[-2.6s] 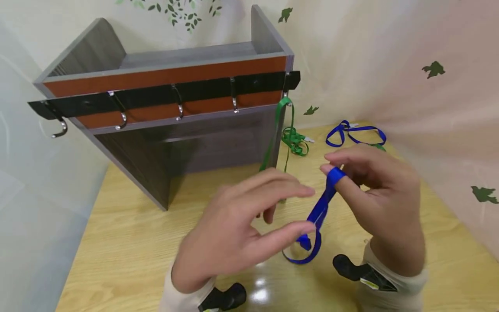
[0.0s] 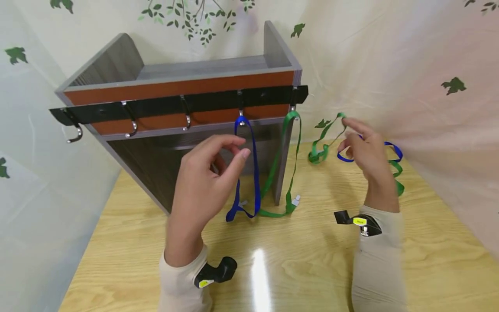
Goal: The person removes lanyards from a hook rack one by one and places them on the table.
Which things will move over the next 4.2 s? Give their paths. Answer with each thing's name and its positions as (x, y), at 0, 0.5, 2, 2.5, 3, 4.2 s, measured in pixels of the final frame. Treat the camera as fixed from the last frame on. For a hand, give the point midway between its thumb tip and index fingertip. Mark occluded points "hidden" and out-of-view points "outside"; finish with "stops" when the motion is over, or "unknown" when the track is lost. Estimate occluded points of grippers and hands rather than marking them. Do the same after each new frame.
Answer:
green lanyard: (324, 141) (325, 211) (152, 161) stops
green lanyard: (398, 178) (398, 178) (398, 178) (398, 178) hidden (276, 255)
left hand: (246, 149) (285, 206) (159, 146) (167, 174) (175, 176) (244, 203)
right hand: (341, 128) (343, 175) (380, 122) (361, 165) unknown

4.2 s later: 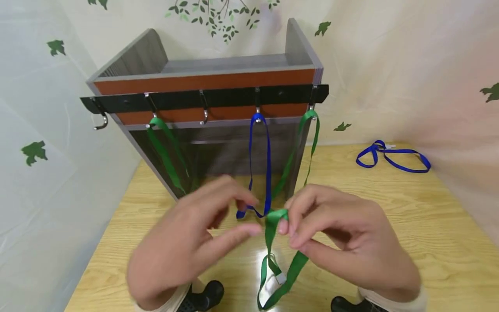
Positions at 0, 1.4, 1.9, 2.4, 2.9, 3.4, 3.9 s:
green lanyard: (279, 256) (215, 170) (218, 167) stops
blue lanyard: (392, 158) (392, 158) (392, 158) (412, 161) (314, 239) (309, 198) hidden
left hand: (254, 201) (199, 123) (212, 149) (217, 169) (288, 206) (209, 219) (237, 220)
right hand: (302, 245) (280, 202) unknown

